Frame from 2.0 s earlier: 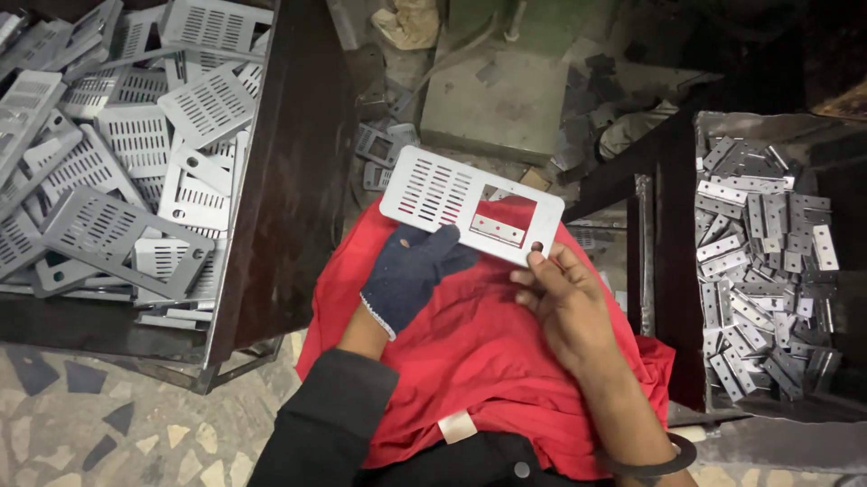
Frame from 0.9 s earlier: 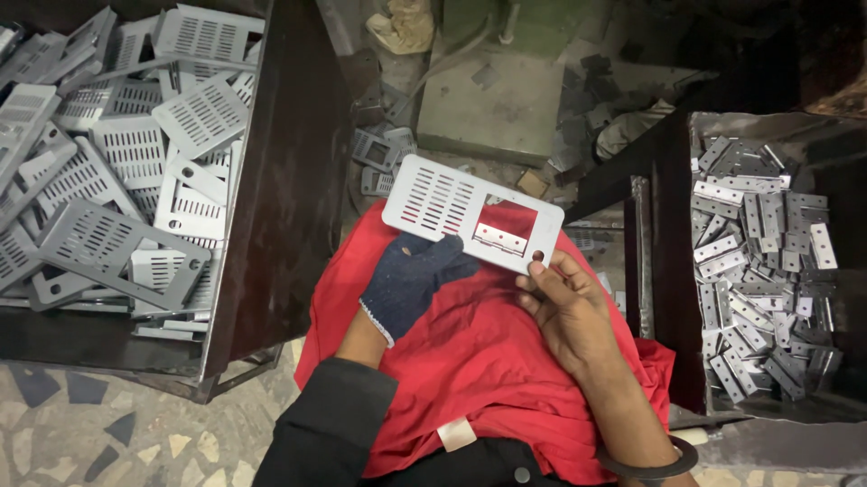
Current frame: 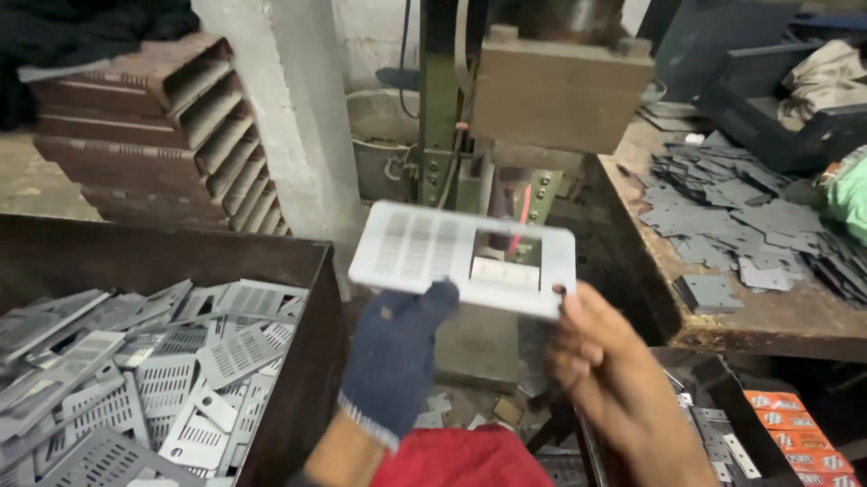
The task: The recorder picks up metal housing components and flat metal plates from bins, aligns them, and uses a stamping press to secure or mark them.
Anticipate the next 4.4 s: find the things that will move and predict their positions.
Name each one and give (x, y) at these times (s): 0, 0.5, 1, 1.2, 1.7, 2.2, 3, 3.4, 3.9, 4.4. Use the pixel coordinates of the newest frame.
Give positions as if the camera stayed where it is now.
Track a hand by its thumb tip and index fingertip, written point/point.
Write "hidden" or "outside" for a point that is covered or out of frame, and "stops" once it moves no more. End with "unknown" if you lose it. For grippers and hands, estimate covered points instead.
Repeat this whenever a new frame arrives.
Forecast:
slotted grey metal housing panel: (463, 260) (476, 202) (478, 207) (476, 203) (489, 210) (476, 203) (461, 204) (419, 438) (439, 429) (459, 420)
small metal hinge with holes: (505, 273) (509, 209) (514, 217) (514, 215) (529, 220) (506, 216) (489, 215) (475, 290) (461, 367) (448, 435)
flat grey metal plate: (709, 291) (709, 291) (709, 291) (709, 291) (709, 291) (709, 291) (709, 291) (709, 291) (716, 283) (498, 372)
left hand: (443, 299)/(449, 277) (460, 212)/(468, 206) (452, 248)/(458, 211) (444, 240)/(446, 209) (446, 242)/(458, 210) (427, 212)/(436, 211) (405, 204)/(416, 198) (404, 410)/(405, 400) unknown
right hand: (576, 303)/(554, 288) (567, 223)/(563, 221) (571, 228)/(567, 230) (574, 227)/(570, 229) (590, 229)/(582, 229) (569, 230)/(571, 238) (632, 286)/(635, 288) (703, 308)/(749, 311) (709, 301)/(765, 298) (512, 416)/(527, 359)

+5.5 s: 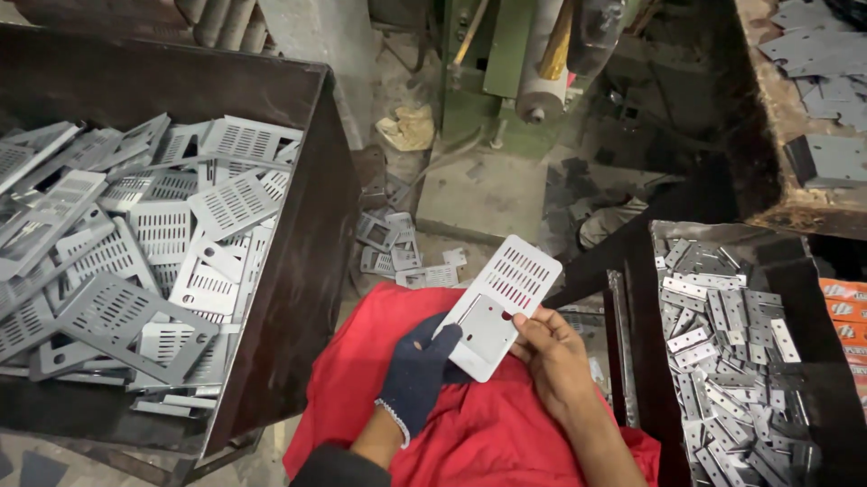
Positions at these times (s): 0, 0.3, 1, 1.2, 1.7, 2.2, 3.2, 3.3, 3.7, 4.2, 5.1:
slotted grey metal housing panel: (497, 306) (499, 306) (502, 305) (502, 306) (504, 309) (591, 239) (626, 37) (623, 36) (636, 34) stops
flat grey metal plate: (486, 329) (489, 327) (490, 327) (489, 328) (492, 330) (614, 260) outside outside outside outside outside
left hand: (456, 331)/(466, 316) (457, 330)/(466, 316) (460, 331)/(468, 317) (461, 332)/(468, 318) (462, 335)/(470, 320) (521, 274)/(496, 216) (581, 52)/(569, 12) (573, 72)/(553, 27) (607, 54)/(586, 8) (597, 57)/(576, 10) (598, 47)/(583, 10)
right hand: (524, 320)/(521, 312) (526, 320)/(522, 311) (529, 323)/(523, 313) (530, 322)/(523, 313) (531, 326)/(527, 318) (629, 268)/(618, 243) (682, 26)/(660, 18) (684, 25)/(660, 15) (702, 11)/outside (701, 7)/outside (706, 12)/(701, 5)

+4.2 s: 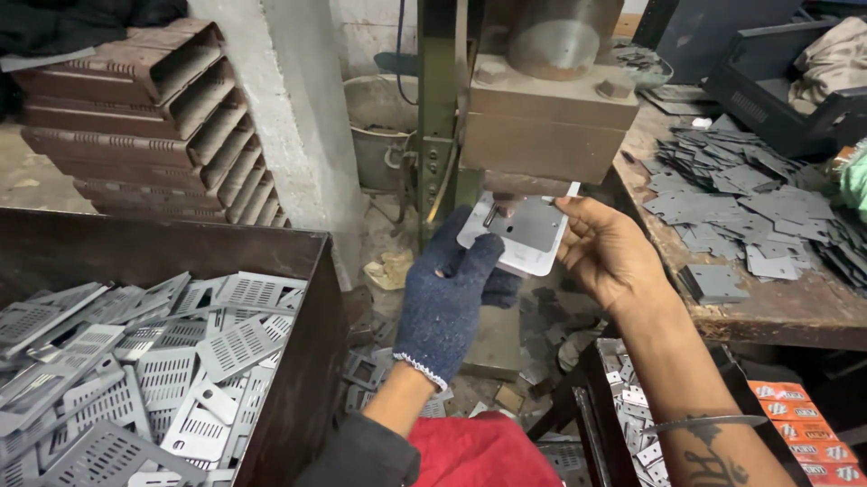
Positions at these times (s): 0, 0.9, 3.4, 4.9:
small metal hinge with holes: hidden hidden (661, 468) (459, 475)
right hand: (565, 200)/(554, 190) (572, 200)/(568, 196) (668, 481)/(664, 469) outside/(523, 478)

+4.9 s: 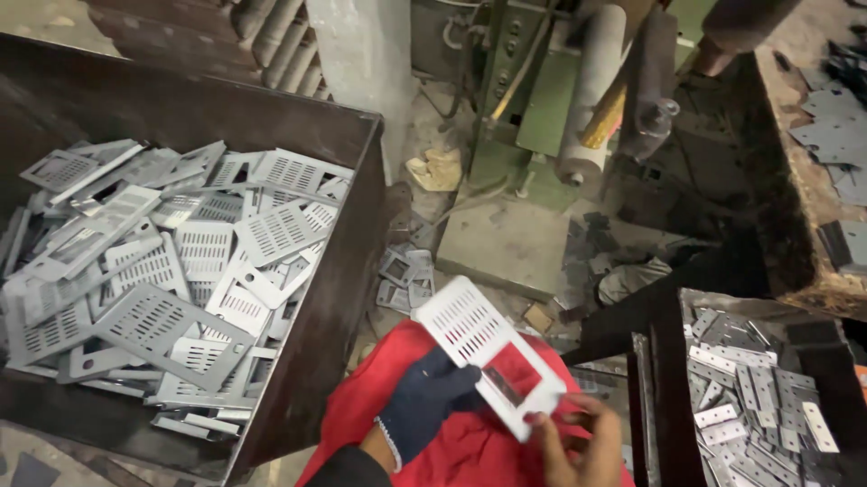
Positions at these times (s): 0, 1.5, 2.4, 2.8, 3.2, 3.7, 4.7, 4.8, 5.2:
slotted grey metal housing panel: (490, 356) (483, 331) (503, 272) (515, 252) (579, 134) (648, 57) (628, 64) (623, 68) (620, 70)
small metal hinge with holes: (503, 387) (502, 357) (527, 311) (556, 304) (615, 177) (676, 89) (657, 107) stops
left hand: (476, 375)/(486, 346) (473, 357)/(475, 332) (478, 302)/(489, 283) (495, 292)/(502, 249) (542, 155)/(549, 157) (616, 59)/(622, 62) (598, 81)/(603, 93) stops

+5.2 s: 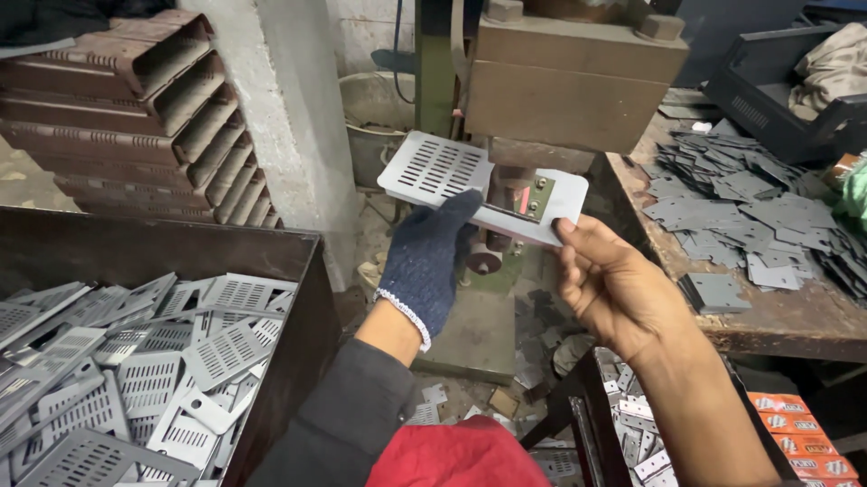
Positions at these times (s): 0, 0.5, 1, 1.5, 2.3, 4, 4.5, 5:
slotted grey metal housing panel: (484, 189) (484, 189) (485, 192) (488, 199) (501, 205) hidden hidden (466, 433)
small metal hinge with holes: (511, 214) (511, 214) hidden hidden hidden hidden hidden (449, 451)
flat grey metal plate: (714, 289) (714, 289) (714, 289) (714, 289) (714, 289) (714, 289) (744, 289) (548, 360)
left hand: (468, 199)/(475, 208) (466, 197)/(475, 206) (470, 196)/(480, 202) (431, 188)/(443, 203) (444, 195)/(453, 189) unknown
right hand: (570, 226)/(565, 223) (574, 228)/(566, 224) (580, 228)/(569, 220) (579, 231)/(573, 229) (594, 243)/(588, 244) (750, 301)/(796, 281) (716, 302)/(773, 295) (549, 396)/(569, 341)

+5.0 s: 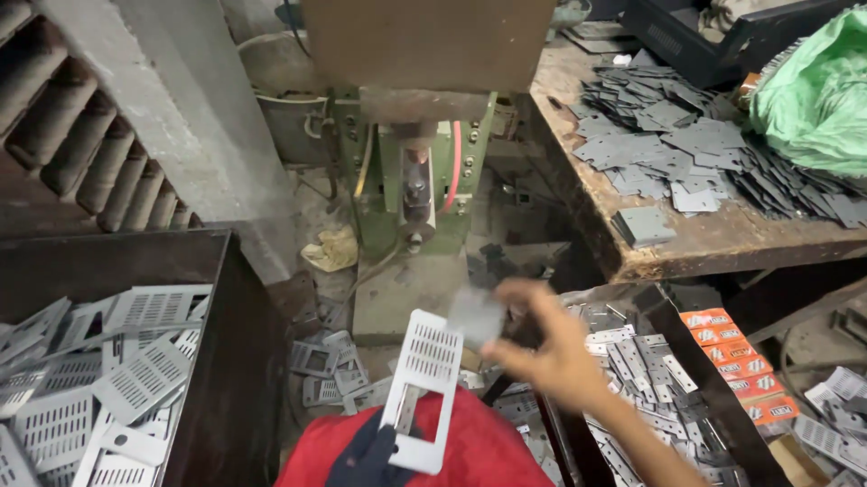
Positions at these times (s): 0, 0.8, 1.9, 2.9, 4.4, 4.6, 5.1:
slotted grey metal housing panel: (423, 390) (424, 379) (426, 384) (461, 348) (423, 187) stops
flat grey metal plate: (477, 315) (415, 410) (415, 412) (440, 382) (411, 198) stops
left hand: (385, 434)/(401, 415) (398, 424)/(413, 402) (397, 423)/(405, 401) (417, 393)/(427, 360) (386, 241)/(380, 199) (388, 240)/(391, 208) (393, 239)/(389, 196)
right hand: (488, 347)/(503, 289) (439, 420)/(466, 370) (453, 394)/(445, 388) (496, 361)/(487, 353) (472, 168)/(463, 165) stops

